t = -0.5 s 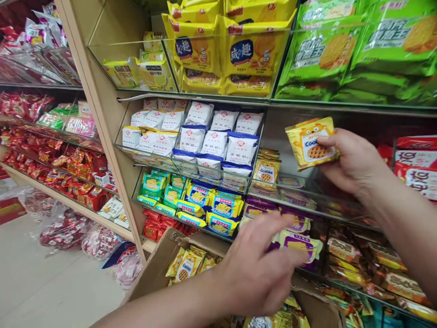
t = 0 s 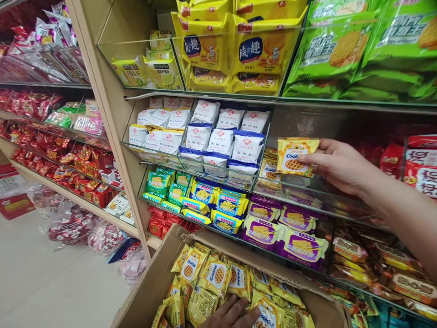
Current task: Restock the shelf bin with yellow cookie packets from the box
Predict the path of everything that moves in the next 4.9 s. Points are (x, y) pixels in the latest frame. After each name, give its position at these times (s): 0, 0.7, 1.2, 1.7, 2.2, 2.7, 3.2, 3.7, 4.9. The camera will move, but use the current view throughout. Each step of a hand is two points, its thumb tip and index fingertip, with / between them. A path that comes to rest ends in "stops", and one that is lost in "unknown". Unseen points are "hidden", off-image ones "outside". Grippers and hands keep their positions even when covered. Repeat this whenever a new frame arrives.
yellow cookie packet: (296, 157) (273, 172) (272, 171) (272, 174) hidden hidden hidden hidden hidden
yellow cookie packet: hidden hidden hidden hidden (298, 187) (314, 155) hidden hidden (315, 151)
left hand: outside/(256, 317) outside/(256, 313) outside/(257, 314) outside (292, 196)/(303, 184) (293, 195)/(302, 182) (292, 200)/(289, 185) (298, 201)/(288, 186) (312, 153)/(311, 129)
right hand: (297, 159)/(297, 146) (271, 178)/(279, 164) (267, 187)/(272, 155) (265, 166)/(274, 152) (306, 197)/(290, 178) (317, 154)/(322, 150) (287, 180)/(290, 166) (294, 176)/(292, 168) (331, 157)/(323, 144)

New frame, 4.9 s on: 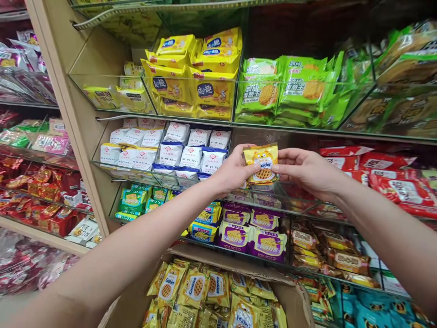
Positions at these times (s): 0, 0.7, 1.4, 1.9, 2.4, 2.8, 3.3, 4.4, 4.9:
yellow cookie packet: (262, 165) (250, 175) (241, 182) (241, 182) (241, 182) (241, 182) (241, 182) hidden hidden
yellow cookie packet: (242, 316) (242, 316) (247, 327) outside (254, 292) (255, 278) (261, 260) (240, 187) (240, 187)
yellow cookie packet: (195, 288) (195, 288) (195, 288) (195, 288) (195, 288) (195, 288) (195, 288) (204, 290) (239, 288)
left hand: (260, 166)/(258, 148) (266, 188)/(256, 193) (258, 313)/(269, 310) outside/(241, 310) (252, 288)/(245, 264) (238, 248)/(244, 252) (222, 255)/(224, 245) (197, 311)/(209, 273) (242, 315)/(240, 259)
right hand: (269, 169)/(267, 159) (252, 184)/(254, 177) outside/(226, 308) outside/(251, 308) (267, 280)/(263, 284) (277, 263)/(268, 270) (265, 264)/(282, 254) (253, 175)/(253, 171) unknown

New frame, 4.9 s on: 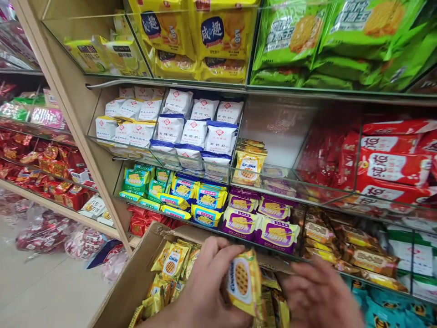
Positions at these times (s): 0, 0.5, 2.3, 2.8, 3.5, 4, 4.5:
yellow cookie packet: (243, 281) (266, 265) (249, 167) (250, 170) stops
yellow cookie packet: hidden hidden hidden hidden (233, 271) (226, 277) (240, 254)
left hand: (244, 306)/(245, 250) (252, 274)/(253, 251) unknown

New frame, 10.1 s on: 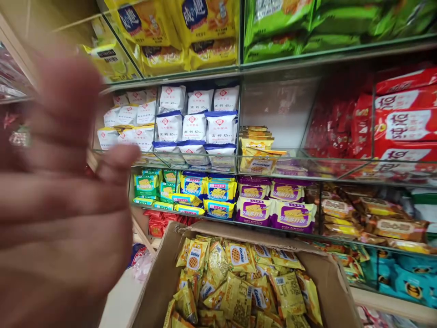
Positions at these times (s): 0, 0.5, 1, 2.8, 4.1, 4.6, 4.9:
yellow cookie packet: (260, 161) (254, 159) (254, 161) (262, 149) (257, 151) stops
yellow cookie packet: hidden hidden hidden hidden hidden (232, 301) (243, 267)

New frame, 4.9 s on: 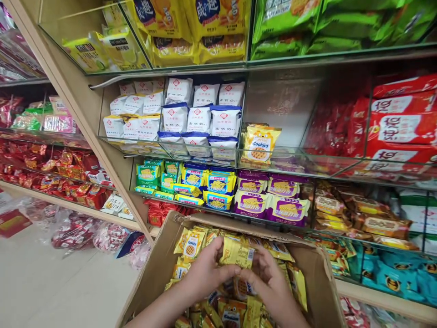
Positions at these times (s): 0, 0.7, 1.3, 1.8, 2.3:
yellow cookie packet: (237, 252) (270, 218) (307, 104) (276, 131) hidden
left hand: (243, 273)/(239, 250) (268, 221)/(256, 183) (249, 172)/(262, 149) (248, 172)/(260, 154) (251, 171)/(262, 154)
right hand: (245, 269)/(245, 249) (303, 244)/(296, 224) (310, 111)/(319, 87) (281, 129)/(288, 119) (279, 118)/(284, 127)

